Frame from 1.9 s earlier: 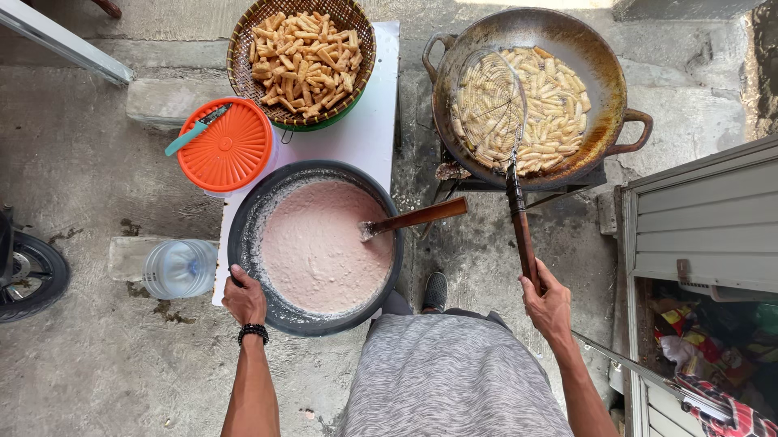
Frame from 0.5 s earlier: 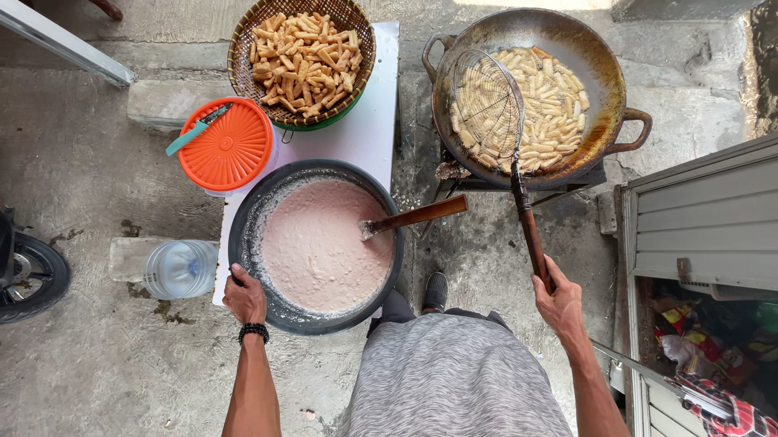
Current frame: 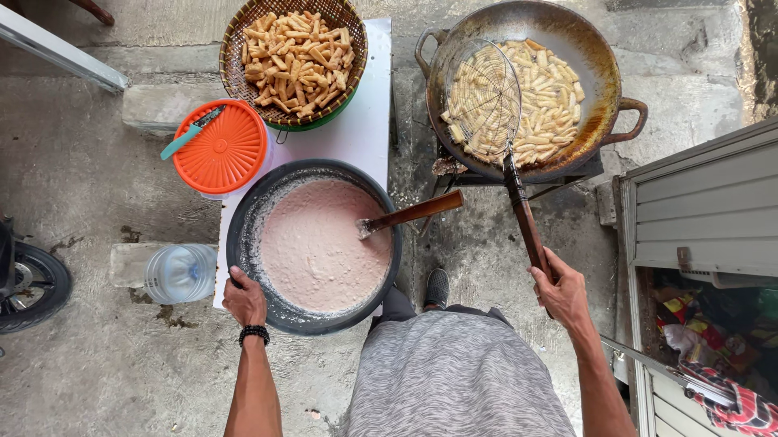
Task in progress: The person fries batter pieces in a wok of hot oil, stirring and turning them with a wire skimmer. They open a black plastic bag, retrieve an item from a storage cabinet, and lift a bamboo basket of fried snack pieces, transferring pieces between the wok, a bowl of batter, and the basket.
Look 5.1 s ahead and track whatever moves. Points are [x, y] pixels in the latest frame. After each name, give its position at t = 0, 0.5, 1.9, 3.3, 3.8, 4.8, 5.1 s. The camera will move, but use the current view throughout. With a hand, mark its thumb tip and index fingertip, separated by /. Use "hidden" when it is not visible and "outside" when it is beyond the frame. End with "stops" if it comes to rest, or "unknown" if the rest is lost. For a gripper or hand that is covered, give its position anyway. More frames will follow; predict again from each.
wire skimmer with wooden handle: [506, 151] [502, 156] [500, 159] [516, 139] [603, 125] [540, 147] [526, 123]
left hand: [234, 264]/[245, 279] [232, 264]/[247, 282] [232, 262]/[245, 281] [236, 261]/[250, 275] [236, 261]/[246, 276] [226, 260]/[237, 277] [223, 258]/[229, 272]
right hand: [533, 269]/[538, 245] [518, 276]/[522, 251] [514, 278]/[521, 260] [514, 248]/[523, 231] [561, 237]/[579, 218] [521, 226]/[516, 219] [523, 187]/[514, 182]

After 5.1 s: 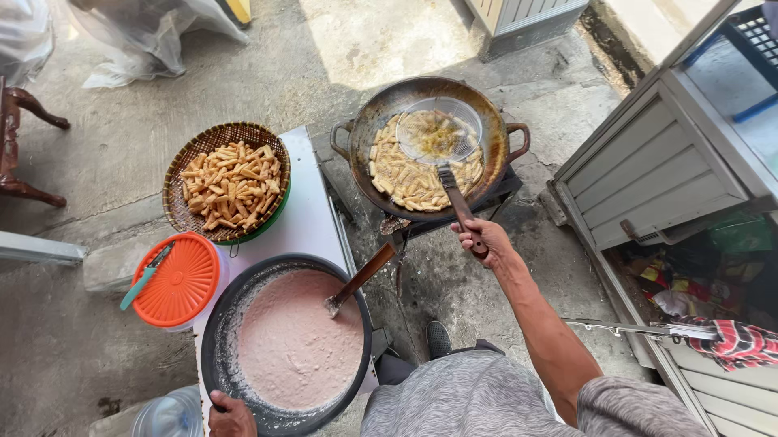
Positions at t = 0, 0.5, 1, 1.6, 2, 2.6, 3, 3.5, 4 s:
wire skimmer with wooden handle: [444, 165] [423, 182] [464, 172] [437, 171] [422, 172] [486, 140] [485, 183] [447, 183] [506, 137]
left hand: [207, 387]/[218, 400] [212, 383]/[228, 400] [218, 385]/[233, 397] stops
right hand: [464, 217]/[456, 215] [461, 246]/[454, 243] [484, 247]/[480, 246] [462, 252]/[457, 245] [461, 258]/[456, 241] [507, 246]/[513, 225] [483, 276]/[482, 269] [489, 293]/[490, 265] [520, 242]/[526, 220]

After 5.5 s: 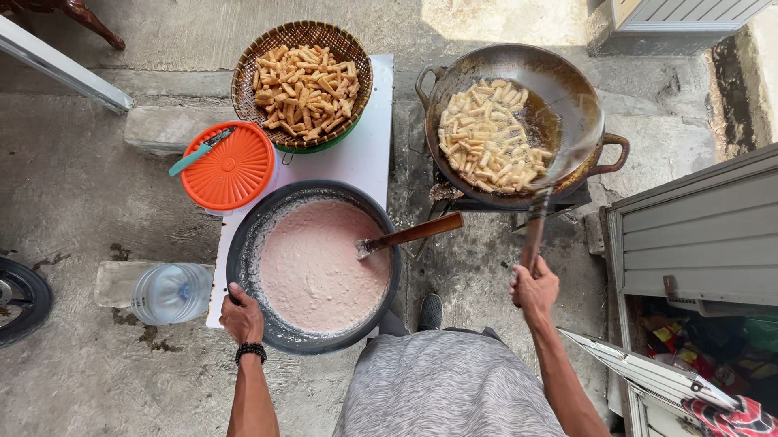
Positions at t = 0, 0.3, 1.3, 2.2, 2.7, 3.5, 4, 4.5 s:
wire skimmer with wooden handle: [550, 176] [508, 154] [507, 176] [502, 148] [495, 172] [589, 148] [551, 168] [527, 154]
right hand: [521, 266]/[524, 257] [514, 256]/[519, 234] [513, 285]/[521, 264] [499, 216]/[493, 210] [491, 259]/[490, 259] [556, 256]/[572, 239] [517, 284]/[525, 268] [512, 266]/[517, 249]

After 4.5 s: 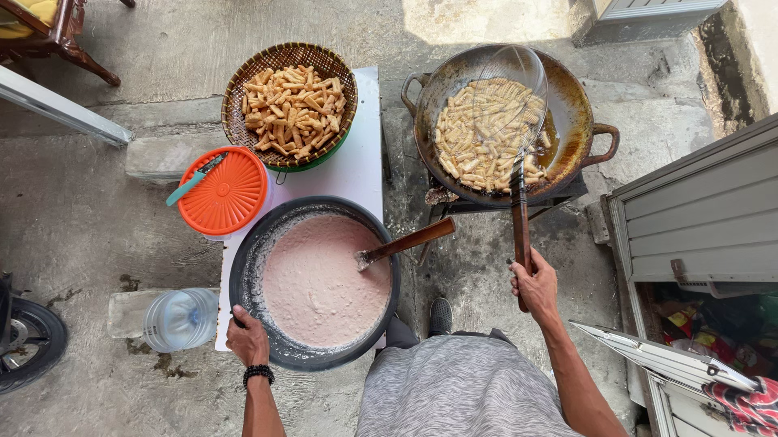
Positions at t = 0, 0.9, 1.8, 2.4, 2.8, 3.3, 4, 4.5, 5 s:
wire skimmer with wooden handle: [519, 151] [516, 157] [479, 174] [492, 180] [492, 181] [495, 183] [496, 180] [486, 181] [529, 161]
right hand: [515, 264]/[518, 246] [521, 260]/[524, 242] [506, 295]/[511, 270] [521, 301]/[529, 274] [524, 305]/[531, 278] [538, 305]/[544, 277] [555, 291]/[552, 268] [523, 284]/[526, 260] [527, 263]/[529, 244]

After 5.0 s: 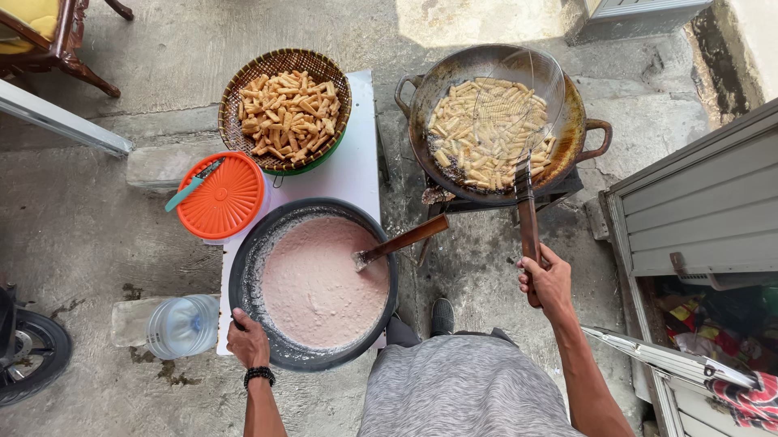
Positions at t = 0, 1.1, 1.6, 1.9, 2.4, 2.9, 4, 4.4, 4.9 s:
wire skimmer with wooden handle: [524, 158] [483, 169] [482, 172] [482, 185] [528, 154] [503, 142] [513, 133] [504, 151] [504, 151]
left hand: [235, 304]/[249, 319] [237, 306]/[250, 321] [236, 309]/[252, 326] [237, 307]/[251, 323] [237, 303]/[247, 317] [236, 304]/[253, 320] [238, 314]/[248, 325] [235, 334]/[234, 340] [229, 354]/[232, 357]
right hand: [525, 260]/[526, 240] [511, 283]/[517, 259] [517, 285]/[520, 260] [514, 290]/[518, 264] [524, 258]/[522, 247] [507, 212]/[500, 210] [519, 234]/[538, 212] [441, 241]/[453, 222] [427, 230]/[428, 222]

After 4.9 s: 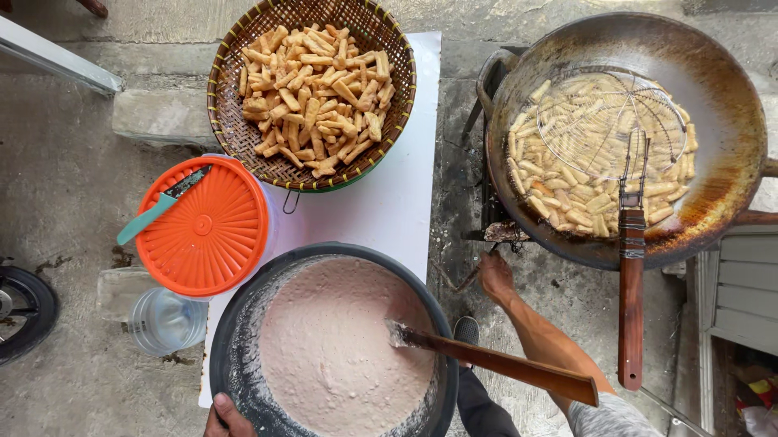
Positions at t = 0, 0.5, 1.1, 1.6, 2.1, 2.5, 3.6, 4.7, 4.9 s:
left hand: [217, 393]/[223, 386] [222, 374]/[230, 369] [252, 352]/[263, 357] [271, 340]/[284, 346] [274, 332]/[286, 330] [265, 339]/[281, 335] [441, 362]/[426, 372] [601, 399]/[604, 348] [601, 393]/[599, 342]
right hand: [474, 257]/[476, 245] [477, 284]/[486, 272] [483, 356]/[482, 345] [491, 332]/[480, 324] [478, 365]/[480, 361] [386, 285]/[390, 281] outside outside outside

